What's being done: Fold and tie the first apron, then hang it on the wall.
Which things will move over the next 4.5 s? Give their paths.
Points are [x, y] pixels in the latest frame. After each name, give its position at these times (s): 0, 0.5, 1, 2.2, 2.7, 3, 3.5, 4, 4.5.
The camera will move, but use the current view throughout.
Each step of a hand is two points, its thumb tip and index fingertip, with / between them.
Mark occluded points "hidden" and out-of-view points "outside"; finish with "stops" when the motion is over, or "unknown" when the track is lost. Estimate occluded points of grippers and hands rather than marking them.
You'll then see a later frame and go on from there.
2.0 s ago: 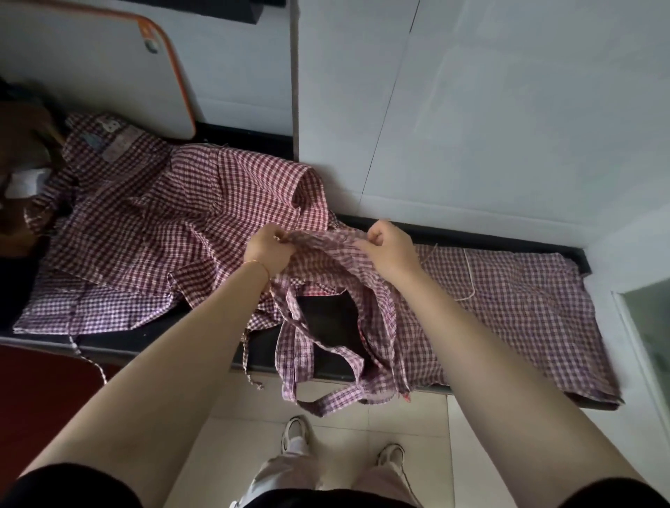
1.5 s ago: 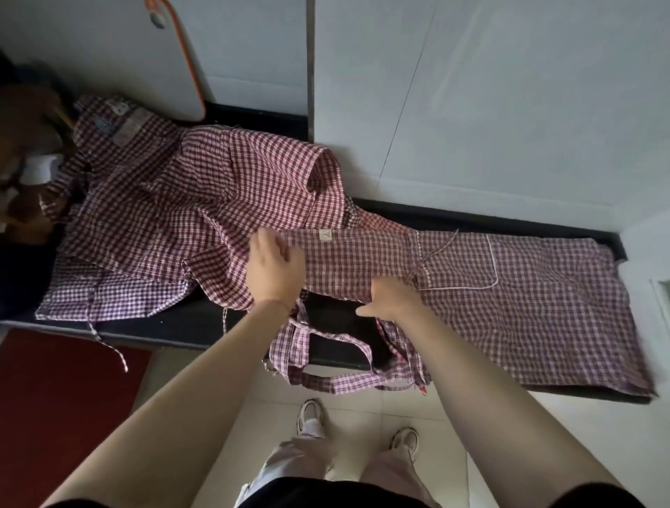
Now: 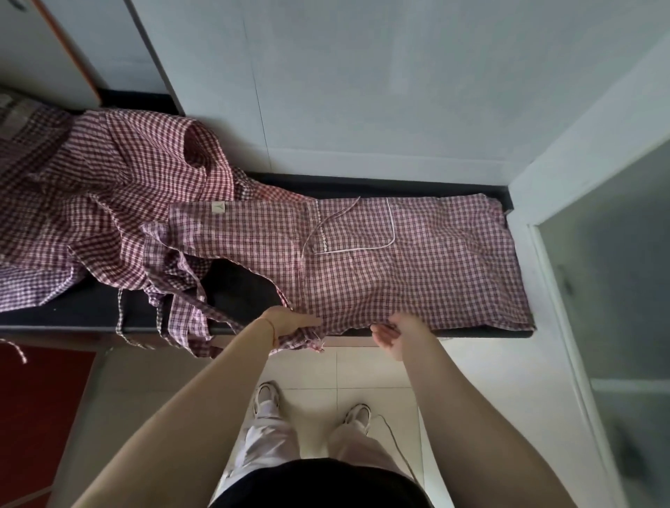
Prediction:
left hand: [320, 321]/[305, 321] [305, 311]/[302, 318] [317, 309]/[310, 316] [332, 316]/[318, 291] [321, 306]/[307, 274] [338, 332]/[336, 354] [309, 312]/[311, 319] [360, 334]/[373, 345] [383, 309]/[360, 285]
right hand: [383, 321]/[380, 323] [378, 324]/[379, 344] [364, 328]/[362, 308] [382, 343]/[375, 328] [389, 339]/[387, 336] [375, 330]/[370, 312] [401, 310]/[407, 320] [497, 330]/[487, 338] [512, 336]/[527, 336]

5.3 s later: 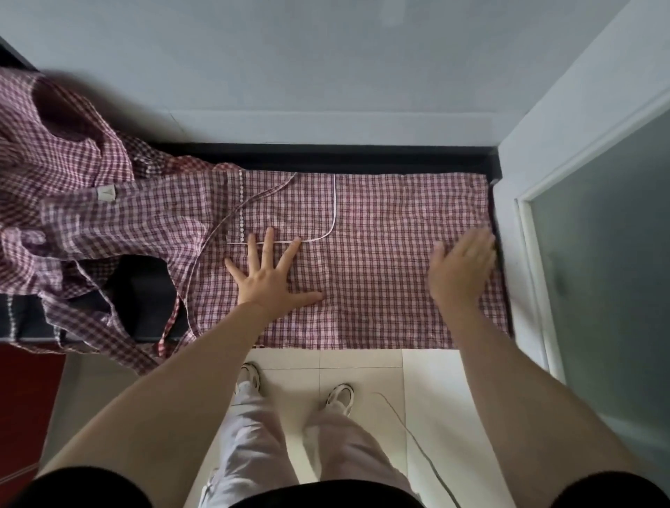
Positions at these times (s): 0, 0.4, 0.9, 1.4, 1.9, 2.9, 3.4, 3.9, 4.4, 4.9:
pink-purple plaid apron with white-trimmed pocket: [293, 262] [296, 256] [274, 253] [246, 251] [230, 242] [231, 246] [216, 255] [247, 251] [269, 249] [285, 250]
left hand: [323, 294]/[294, 236] [324, 287]/[296, 230] [117, 242]/[115, 251] [76, 196]/[65, 200] [66, 154]/[72, 150] [150, 225]/[165, 231] [154, 231]/[161, 241] [176, 248]/[186, 223] [237, 175]/[238, 168] [291, 216]/[270, 172]
right hand: [442, 243]/[477, 229] [410, 236]/[434, 213] [247, 259]/[235, 225] [172, 208]/[171, 196] [158, 189]/[169, 168] [214, 209]/[210, 206] [193, 353]/[195, 358] [267, 271]/[259, 233] [397, 193]/[399, 179] [432, 187]/[442, 172]

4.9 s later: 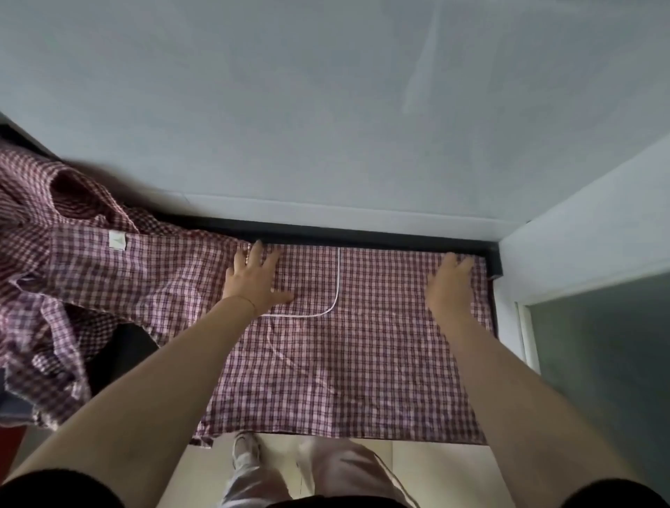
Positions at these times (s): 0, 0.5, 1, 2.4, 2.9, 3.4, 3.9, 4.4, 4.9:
pink-purple plaid apron with white-trimmed pocket: [283, 330] [262, 338] [257, 351] [283, 296] [296, 326] [302, 329] [299, 311] [275, 301] [278, 301]
left hand: [292, 296]/[275, 249] [303, 414]/[286, 394] [246, 422]/[258, 411] [258, 265]/[253, 256] [291, 288]/[285, 276] [290, 291]/[283, 269] [297, 276]/[295, 272] [315, 328]/[302, 277] [306, 310]/[306, 278]
right hand: [434, 277]/[444, 262] [302, 426]/[318, 388] [344, 433]/[333, 417] [421, 282]/[423, 271] [426, 302]/[447, 291] [454, 306]/[456, 289] [384, 275]/[387, 264] [373, 307]/[386, 280] [381, 291]/[390, 270]

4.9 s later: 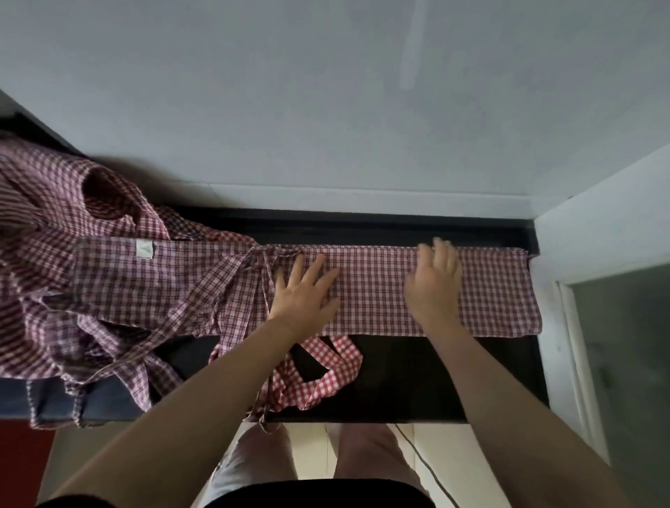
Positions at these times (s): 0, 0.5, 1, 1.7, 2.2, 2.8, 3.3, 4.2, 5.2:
pink-purple plaid apron with white-trimmed pocket: [309, 289] [287, 290] [265, 300] [274, 291] [280, 290] [286, 291] [283, 292] [257, 296] [234, 299]
left hand: [339, 297]/[335, 265] [203, 297]/[196, 290] [206, 304]/[196, 284] [253, 284]/[256, 256] [241, 245]/[237, 246] [247, 241]/[238, 249] [232, 240]/[233, 242] [128, 261]/[136, 274] [98, 295]/[104, 297]
right hand: [413, 274]/[421, 252] [244, 301]/[248, 305] [260, 266]/[261, 264] [371, 220]/[378, 223] [404, 212]/[404, 215] [411, 253]/[440, 233] [294, 254]/[298, 266] [161, 320]/[180, 318] [148, 284]/[148, 282]

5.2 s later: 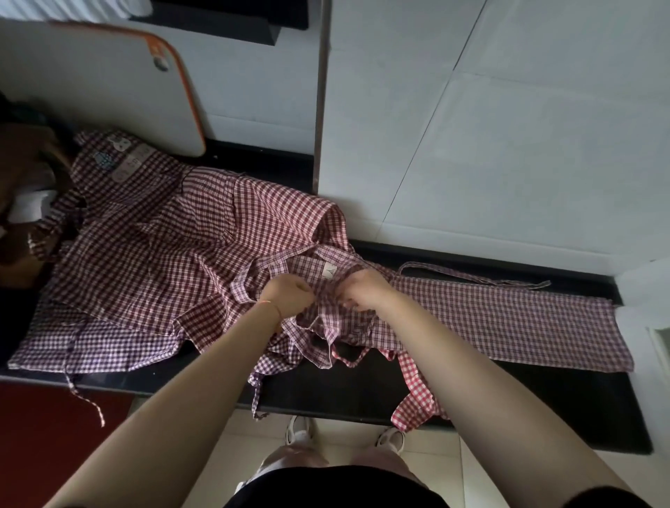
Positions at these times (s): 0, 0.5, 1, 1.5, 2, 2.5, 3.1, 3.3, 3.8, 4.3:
pink-purple plaid apron with white-trimmed pocket: [419, 312] [425, 315] [420, 314] [421, 311] [409, 310] [409, 311] [450, 314] [457, 314] [462, 316] [452, 317]
left hand: [306, 299]/[311, 301] [357, 314]/[329, 295] [273, 246]/[285, 236] [283, 264]/[243, 257] [214, 216]/[232, 251] [226, 221]/[218, 216] [312, 251]/[324, 239] [326, 277]/[334, 267] [334, 287]/[319, 287] [301, 285]/[307, 279]
right hand: [341, 295]/[336, 293] [358, 261]/[362, 266] [354, 260]/[354, 267] [355, 253]/[359, 257] [331, 297]/[325, 274] [333, 290]/[328, 276] [351, 295]/[349, 294] [384, 295]/[380, 289] [375, 289]/[401, 282] [472, 324]/[468, 327]

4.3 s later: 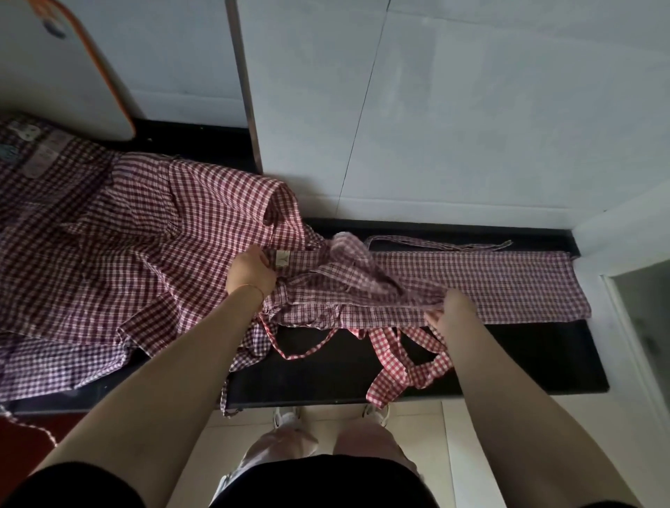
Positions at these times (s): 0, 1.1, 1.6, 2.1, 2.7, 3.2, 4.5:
pink-purple plaid apron with white-trimmed pocket: [419, 288] [444, 287] [439, 287] [438, 285] [445, 283] [434, 285] [409, 286]
left hand: [259, 273]/[266, 266] [296, 261]/[288, 233] [333, 255]/[333, 248] [343, 270]/[344, 276] [340, 276]/[350, 259] [350, 286]/[344, 265] [485, 286]/[484, 257]
right hand: [439, 293]/[436, 296] [365, 276]/[376, 265] [374, 280]/[370, 271] [366, 283]/[360, 272] [392, 260]/[394, 257] [386, 284]/[387, 258] [543, 294]/[561, 287]

